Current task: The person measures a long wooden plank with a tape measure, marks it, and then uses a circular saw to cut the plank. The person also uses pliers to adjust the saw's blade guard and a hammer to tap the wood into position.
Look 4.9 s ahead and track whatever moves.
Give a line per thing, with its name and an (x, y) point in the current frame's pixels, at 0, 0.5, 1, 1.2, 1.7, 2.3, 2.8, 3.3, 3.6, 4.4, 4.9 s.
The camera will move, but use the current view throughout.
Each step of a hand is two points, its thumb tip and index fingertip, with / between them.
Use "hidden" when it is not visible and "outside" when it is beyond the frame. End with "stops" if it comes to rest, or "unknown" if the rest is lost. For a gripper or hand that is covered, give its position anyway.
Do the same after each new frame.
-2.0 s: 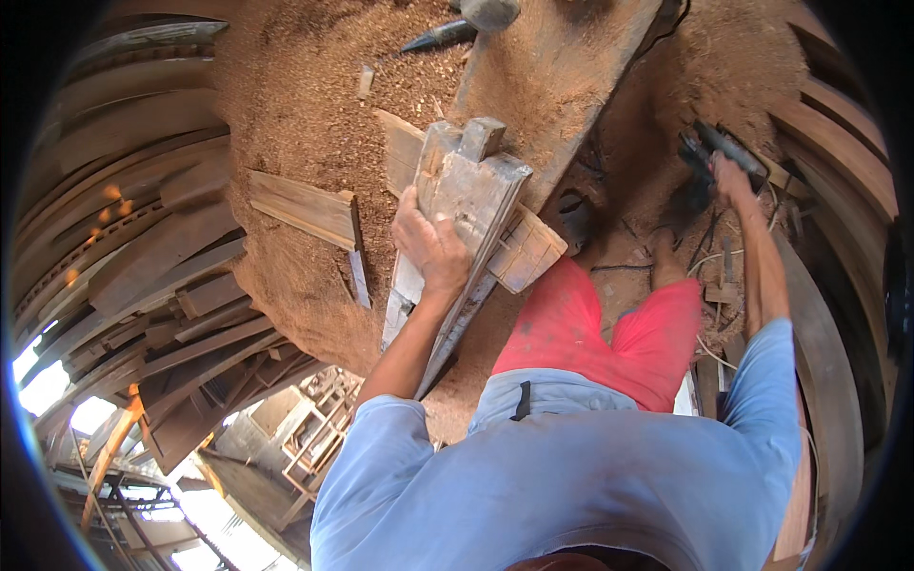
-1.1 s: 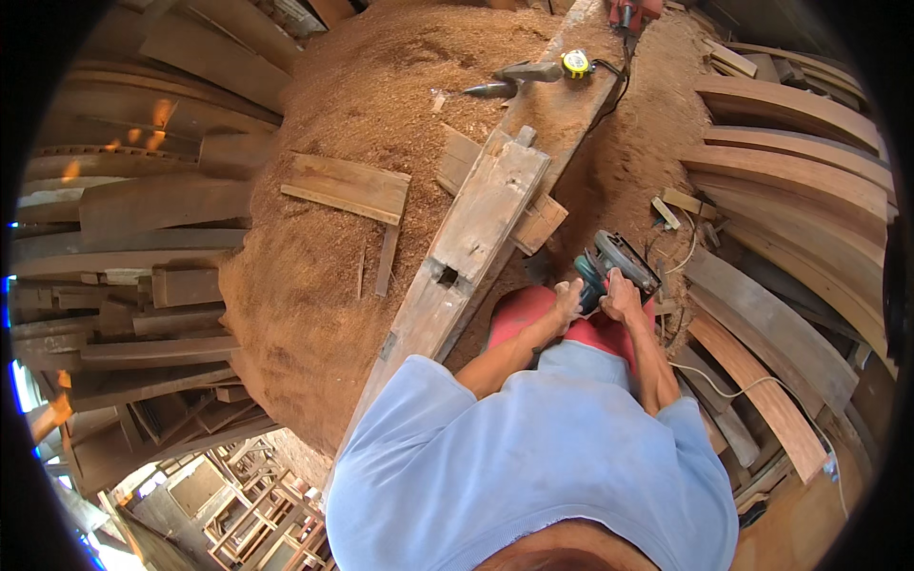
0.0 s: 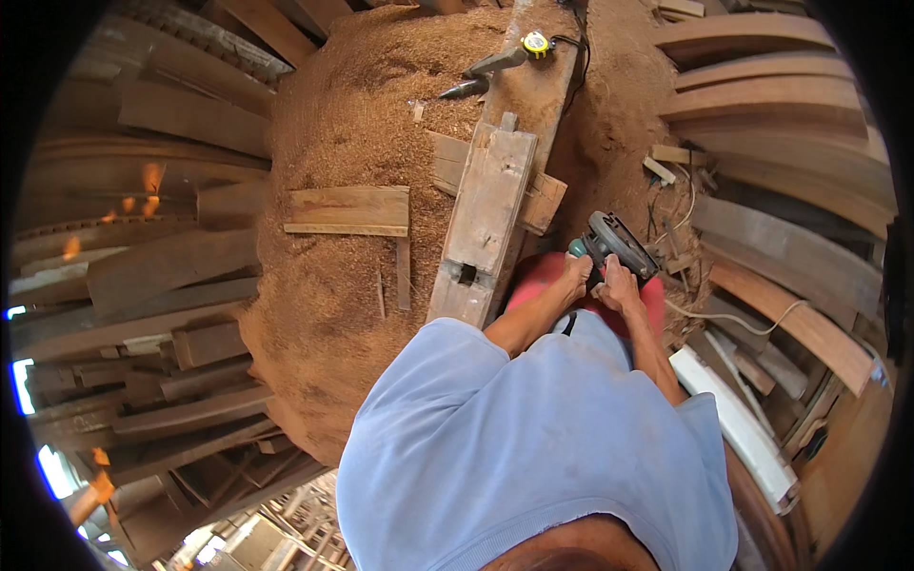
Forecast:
green circular saw: (611, 251) (603, 270) (606, 262) (611, 273) (617, 344) (612, 344) (604, 312) (610, 301) (610, 302) (610, 315) (611, 320)
red-handled pliers: hidden hidden (618, 321) (625, 374) (585, 394) (598, 431) (593, 409) (597, 384) (598, 386) (590, 398) (595, 402)
left hand: (593, 259)/(592, 253) (579, 258)/(586, 259) (596, 244)/(596, 249) (603, 251)/(604, 256) (616, 321)/(612, 320) (609, 336)/(608, 332) (586, 295)/(586, 295) (589, 287)/(588, 286) (587, 287)/(587, 286) (591, 300)/(589, 301) (594, 300)/(592, 305)
right hand: (603, 285)/(610, 264) (582, 297)/(591, 281) (610, 330)/(613, 327) (605, 380)/(609, 376) (567, 388)/(562, 391) (593, 431)/(579, 426) (577, 419)/(575, 420) (570, 416)/(580, 393) (574, 417)/(583, 390) (573, 415)/(575, 407) (577, 420)/(581, 412)

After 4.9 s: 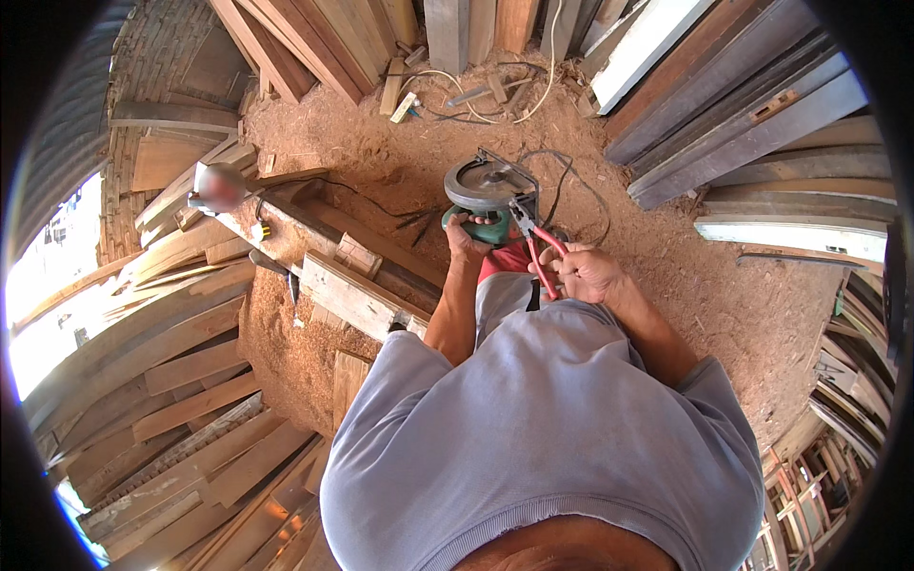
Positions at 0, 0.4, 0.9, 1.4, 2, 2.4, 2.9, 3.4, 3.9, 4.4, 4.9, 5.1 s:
green circular saw: (488, 194) (492, 194) (497, 192) (493, 194) (486, 198) (480, 177) (486, 181) (488, 192) (499, 206) (486, 191) (489, 197) (491, 202)
red-handled pliers: (534, 240) (546, 238) (552, 239) (549, 242) (609, 227) (605, 217) (593, 235) (578, 258) (584, 258) (563, 248) stops
left hand: (461, 212)/(465, 215) (470, 215)/(473, 219) (474, 213)/(476, 218) (472, 216)/(473, 220) (459, 230)/(460, 231) (453, 215)/(456, 214) (456, 217)/(456, 218) (458, 225)/(458, 226) (471, 231)/(473, 235) (460, 224)/(460, 228) (464, 217)/(464, 222) (468, 220)/(468, 224)
right hand: (553, 265)/(544, 258) (553, 265)/(554, 270) (567, 253)/(549, 252) (554, 271)/(554, 274) (596, 263)/(589, 262) (598, 253)/(592, 260) (605, 273)/(600, 272) (605, 296)/(598, 294) (610, 293)/(607, 297) (579, 284)/(575, 288) (593, 291)/(585, 294) (588, 287)/(580, 289)

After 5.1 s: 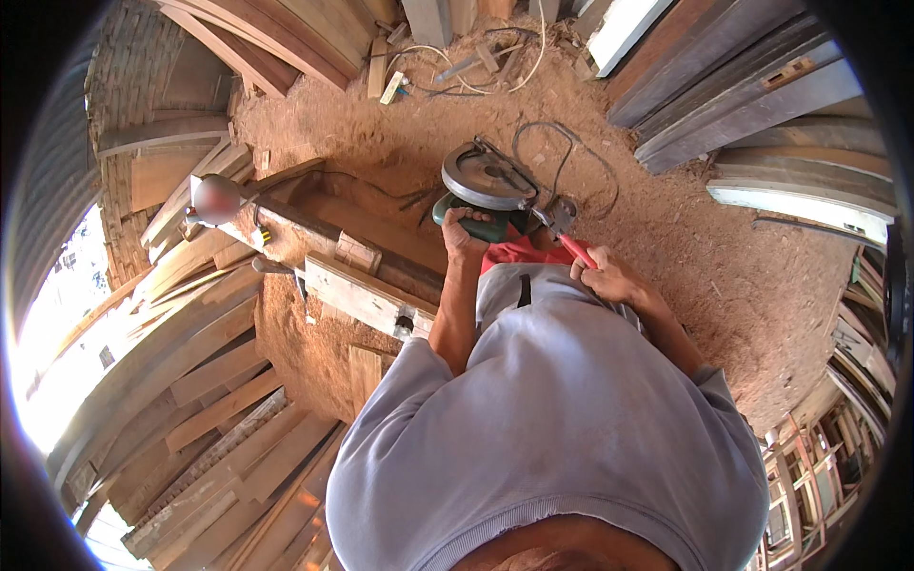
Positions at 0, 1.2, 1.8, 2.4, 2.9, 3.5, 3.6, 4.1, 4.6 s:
green circular saw: (486, 187) (499, 192) (497, 189) (504, 190) (502, 187) (505, 178) (506, 178) (497, 191) (480, 205)
red-handled pliers: (566, 240) (570, 238) (562, 238) (571, 242) (567, 242) (569, 239) (569, 239) (595, 209) (510, 87)
left hand: (463, 207)/(463, 212) (481, 201)/(478, 203) (477, 201)/(475, 203) (483, 199)/(482, 196) (482, 196)/(479, 193) (485, 188)/(482, 187) (485, 189)/(483, 188) (477, 198)/(475, 198) (463, 189)/(468, 192)
right hand: (590, 276)/(582, 278) (586, 272)/(580, 273) (582, 268)/(578, 267) (587, 275)/(580, 273) (580, 270)/(579, 273) (584, 268)/(584, 269) (584, 268)/(582, 270) (600, 230)/(601, 234) (503, 139)/(507, 136)

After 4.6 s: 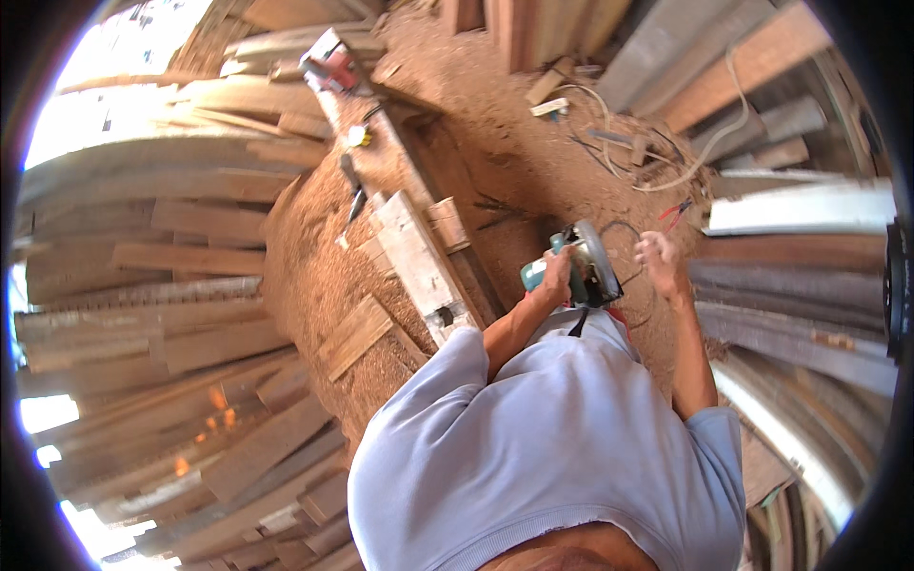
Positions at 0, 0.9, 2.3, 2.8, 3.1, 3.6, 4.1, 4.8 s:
green circular saw: (576, 268) (577, 200) (514, 175) (516, 157) (522, 142) (521, 146) (506, 160) (494, 139)
wooden T-shaped saw guide: (356, 337) (356, 337) (339, 334) (401, 275) (388, 276) (384, 269) stops
left hand: (573, 246)/(573, 251) (494, 217)/(504, 212) (388, 313)/(385, 322) (505, 276)/(479, 275) (487, 277)/(449, 281) (452, 315)/(437, 331) (446, 320)/(463, 328) (438, 305)/(452, 319)
right hand: (645, 244)/(643, 241) (562, 203)/(568, 206) (501, 180)/(512, 177) (507, 167)/(516, 161) (509, 149)/(520, 145) (509, 150)/(521, 149) (494, 160)/(506, 161) (481, 137)/(493, 138)

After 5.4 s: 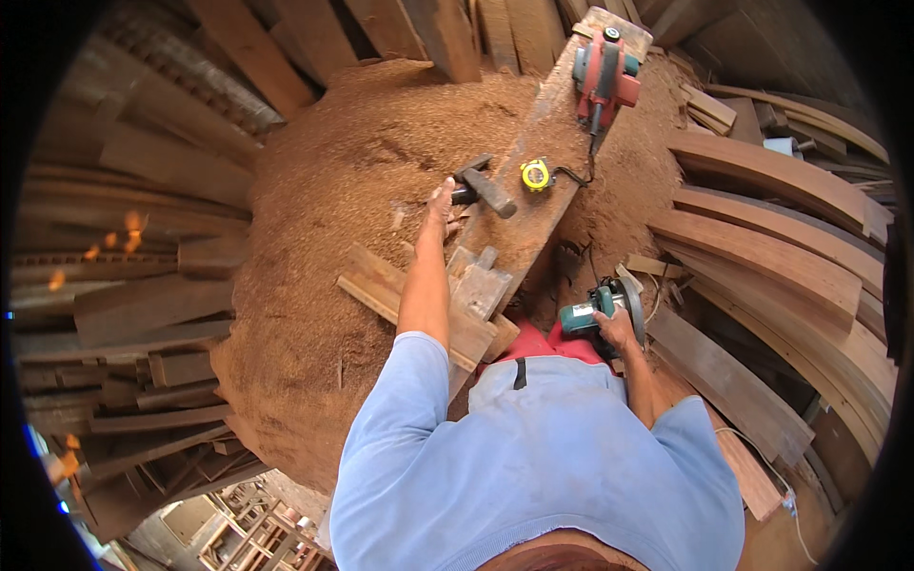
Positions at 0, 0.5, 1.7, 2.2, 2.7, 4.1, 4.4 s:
green circular saw: (603, 311) (624, 314) (633, 297) (635, 278) (625, 311) (523, 350) (518, 352)
wooden T-shaped saw guide: (388, 290) (388, 290) (388, 290) (430, 313) (429, 283) (430, 277) (430, 275)
hammer: (487, 190) (481, 204) (498, 140) stops
black-handled chisel: (461, 197) (440, 200) (477, 118) stops
left hand: (452, 176)/(447, 185) (481, 181)/(469, 190) (455, 216)/(443, 202) (395, 265)/(363, 253) (466, 382)/(454, 353) (475, 371)/(474, 343) (477, 369)/(474, 342)
right hand: (596, 312)/(602, 314) (617, 314)/(621, 316) (624, 299)/(630, 297) (628, 277)/(633, 282) (632, 304)/(633, 304) (536, 376)/(537, 363) (531, 378)/(534, 367)

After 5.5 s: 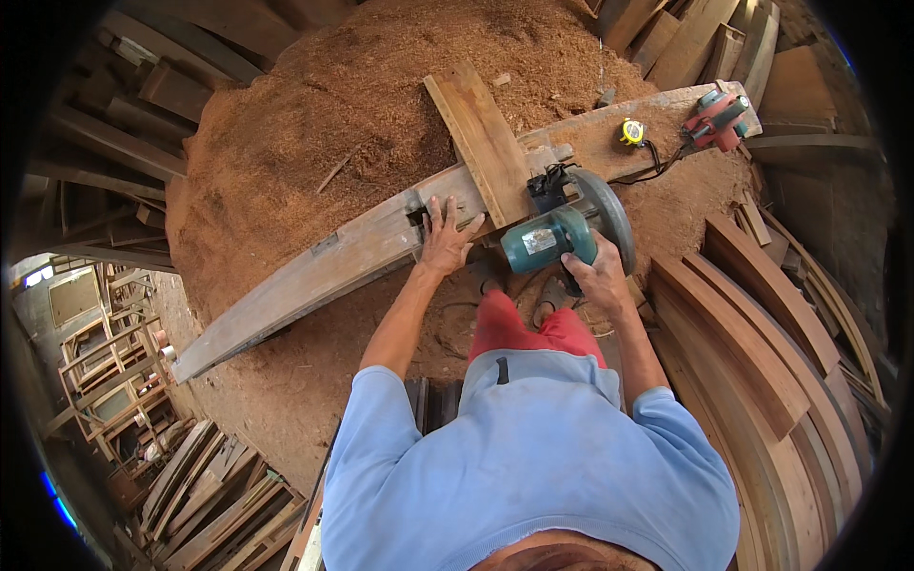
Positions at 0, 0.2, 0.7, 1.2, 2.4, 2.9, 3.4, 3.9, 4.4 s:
green circular saw: (568, 228) (570, 227) (567, 231) (568, 231) (569, 232) (570, 232) (565, 233) (548, 235) (533, 233)
left hand: (466, 246)/(482, 218) (468, 247)/(484, 219) (473, 245)/(490, 218) (467, 245)/(487, 218) (468, 248)/(457, 190) stops
right hand: (568, 257)/(571, 238) (570, 258)/(572, 240) (570, 263)/(572, 248) (570, 265)/(570, 247) (571, 262)/(573, 243) (571, 260)/(573, 248) (569, 264)/(574, 251) (549, 266)/(555, 259) (534, 269)/(539, 261)

